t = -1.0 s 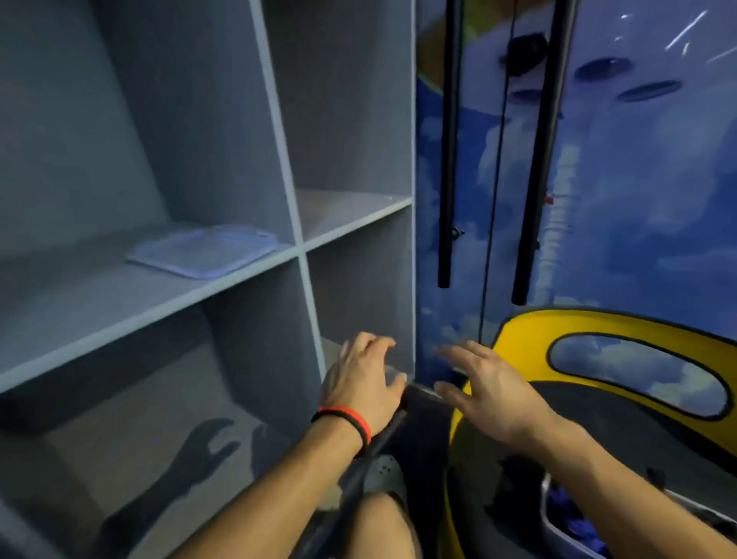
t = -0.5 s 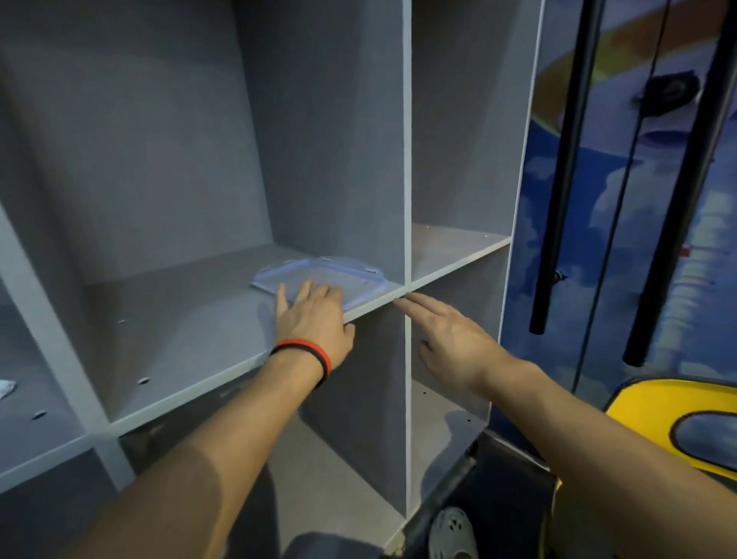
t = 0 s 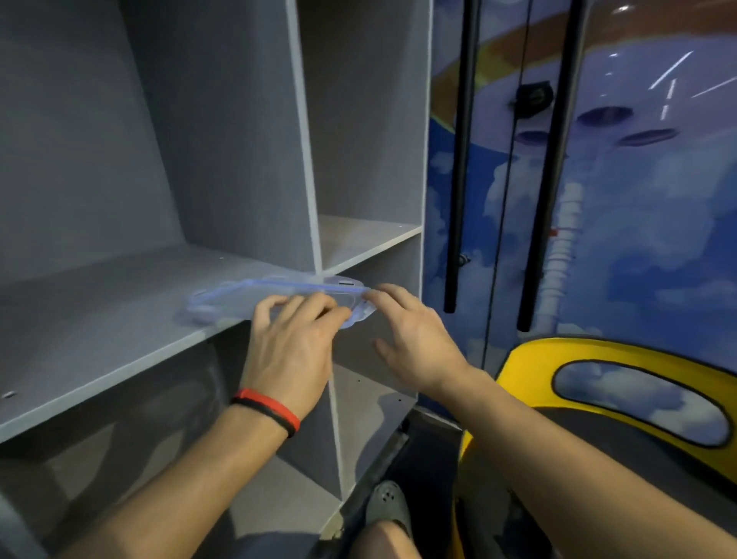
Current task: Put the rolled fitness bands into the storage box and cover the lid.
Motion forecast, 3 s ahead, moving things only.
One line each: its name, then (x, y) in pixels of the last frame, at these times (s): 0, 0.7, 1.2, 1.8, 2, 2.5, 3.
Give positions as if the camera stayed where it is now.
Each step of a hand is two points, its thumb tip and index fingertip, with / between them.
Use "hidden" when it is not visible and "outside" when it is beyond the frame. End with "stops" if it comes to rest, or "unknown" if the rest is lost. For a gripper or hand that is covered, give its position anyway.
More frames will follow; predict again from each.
clear plastic lid with blue rim: (282, 300) (678, 459) (672, 542) (677, 547) (671, 550) (666, 558) (655, 556)
left hand: (316, 337)/(346, 318) (645, 447)/(641, 395) (570, 475)/(575, 469) (563, 469)/(564, 461) (567, 470)/(570, 465) (565, 475)/(567, 464) (558, 475)/(574, 469)
right hand: (382, 342)/(366, 292) (702, 473)/(707, 484) outside outside outside outside outside/(730, 545)

